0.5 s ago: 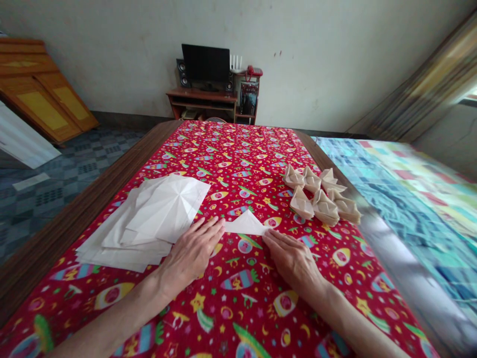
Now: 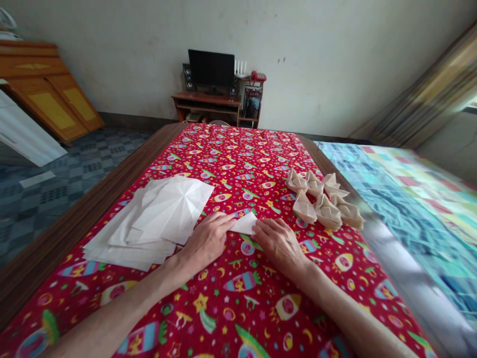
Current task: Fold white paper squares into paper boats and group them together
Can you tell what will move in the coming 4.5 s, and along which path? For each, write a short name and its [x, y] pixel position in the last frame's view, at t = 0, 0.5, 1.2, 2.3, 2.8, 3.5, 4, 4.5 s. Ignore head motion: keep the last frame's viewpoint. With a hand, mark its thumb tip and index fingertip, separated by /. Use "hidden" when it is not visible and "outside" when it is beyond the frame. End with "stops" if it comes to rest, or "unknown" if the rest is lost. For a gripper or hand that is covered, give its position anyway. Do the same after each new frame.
folded white paper: [246, 225] [245, 222] [248, 226] [249, 228] [249, 237] [249, 243] [249, 242] [252, 234]
left hand: [223, 229]/[239, 221] [233, 226]/[242, 217] [239, 218]/[251, 205] [243, 220]/[250, 215] [237, 232]/[240, 233] [247, 221]/[237, 239] [249, 225]/[246, 233] [241, 227]/[251, 217]
right hand: [254, 234]/[253, 232] [256, 233]/[248, 223] [258, 220]/[253, 216] [260, 224]/[257, 226] [264, 234]/[263, 238] [264, 237]/[256, 228] [264, 237]/[255, 228] [265, 233]/[263, 234]

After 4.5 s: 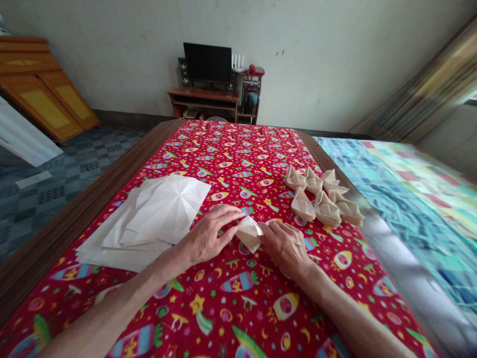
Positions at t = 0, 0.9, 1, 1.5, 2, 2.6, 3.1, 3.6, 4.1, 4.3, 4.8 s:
folded white paper: [250, 233] [248, 235] [249, 235] [248, 236] [248, 237] [248, 236] [249, 236] [248, 237] [249, 237] [249, 236] [246, 219]
left hand: [239, 226]/[248, 216] [237, 237]/[243, 235] [240, 239]/[245, 236] [238, 243]/[241, 243] [237, 232]/[234, 236] [238, 228]/[231, 230] [229, 245]/[250, 234] [216, 245]/[240, 234] [232, 229]/[233, 230] [239, 226]/[233, 233] [241, 209]/[240, 224]
right hand: [263, 231]/[262, 232] [262, 239]/[257, 236] [262, 239]/[258, 236] [262, 240]/[257, 237] [261, 236]/[259, 243] [260, 233]/[265, 239] [260, 233]/[260, 233] [272, 250]/[258, 236] [273, 250]/[258, 237] [272, 248]/[258, 239] [249, 226]/[247, 226]

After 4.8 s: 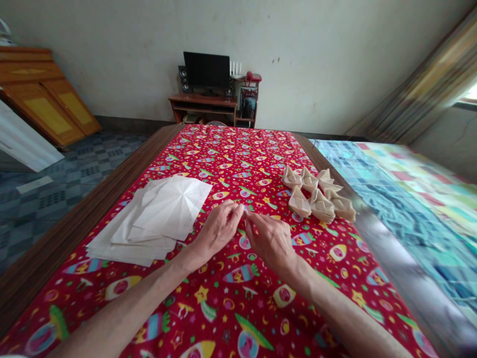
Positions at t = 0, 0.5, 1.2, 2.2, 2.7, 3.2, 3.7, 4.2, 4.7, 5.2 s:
folded white paper: [245, 215] [244, 222] [244, 229] [241, 230] [240, 225] stops
left hand: [240, 205]/[239, 220] [238, 216]/[240, 201] [240, 235]/[244, 232] [237, 232]/[241, 233] [234, 239]/[240, 237] [231, 228]/[229, 233] [230, 226]/[225, 231] [230, 225]/[232, 218] [237, 243]/[247, 225] [230, 244]/[240, 227]
right hand: [248, 221]/[246, 222] [256, 218]/[255, 215] [259, 238]/[246, 236] [252, 245]/[244, 239] [250, 246]/[242, 234] [251, 227]/[249, 231] [249, 223]/[254, 228] [249, 224]/[254, 227] [251, 223]/[253, 223] [262, 243]/[244, 229]

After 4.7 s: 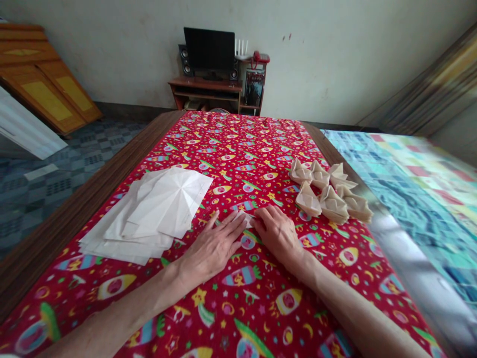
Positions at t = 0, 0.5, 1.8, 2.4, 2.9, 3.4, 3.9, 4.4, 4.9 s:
folded white paper: [247, 221] [243, 221] [240, 219] [239, 217] [241, 209] [245, 213] [246, 223] stops
left hand: [239, 242]/[250, 223] [232, 244]/[242, 225] [237, 222]/[233, 223] [236, 219]/[234, 221] [242, 216]/[238, 197] [238, 216]/[249, 203] [239, 220]/[247, 217] [242, 230]/[247, 228] [241, 224]/[237, 230]
right hand: [254, 221]/[256, 220] [265, 243]/[247, 228] [249, 224]/[248, 225] [247, 227]/[245, 221] [249, 216]/[250, 221] [248, 216]/[248, 216] [255, 223]/[250, 214] [260, 231]/[255, 226] [257, 226]/[256, 228]

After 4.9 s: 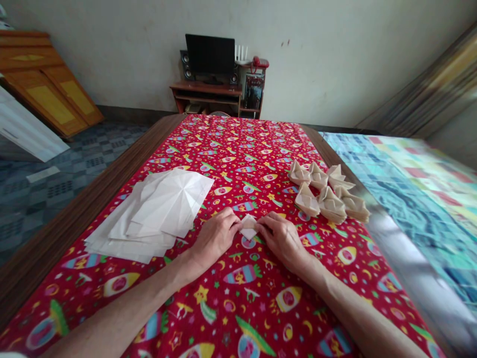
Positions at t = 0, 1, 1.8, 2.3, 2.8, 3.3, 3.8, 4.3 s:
folded white paper: [248, 227] [249, 227] [251, 217] [242, 219] [244, 227] [243, 231] stops
left hand: [241, 224]/[238, 230] [244, 223]/[235, 224] [243, 223]/[236, 227] [239, 216]/[238, 219] [240, 231]/[239, 234] [236, 231]/[234, 236] [235, 230]/[231, 234] [236, 230]/[227, 232]
right hand: [257, 226]/[256, 228] [252, 224]/[259, 227] [256, 223]/[260, 232] [253, 225]/[250, 220] [256, 229]/[252, 233] [249, 230]/[248, 234] [249, 227]/[253, 233] [248, 228]/[253, 231]

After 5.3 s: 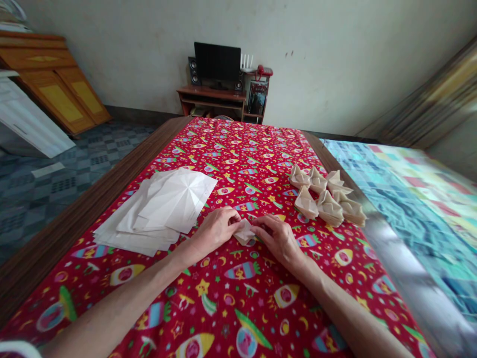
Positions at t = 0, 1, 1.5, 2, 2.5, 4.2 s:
folded white paper: [244, 232] [247, 219] [248, 214] [248, 220] [255, 221] [249, 219]
left hand: [243, 222]/[240, 225] [240, 211]/[237, 213] [227, 208]/[227, 211] [230, 217]/[245, 209] [249, 236]/[256, 219] [242, 209]/[245, 198]
right hand: [251, 229]/[252, 227] [259, 219]/[257, 224] [271, 211]/[270, 217] [268, 216]/[269, 223] [268, 219]/[266, 217] [259, 235]/[255, 236]

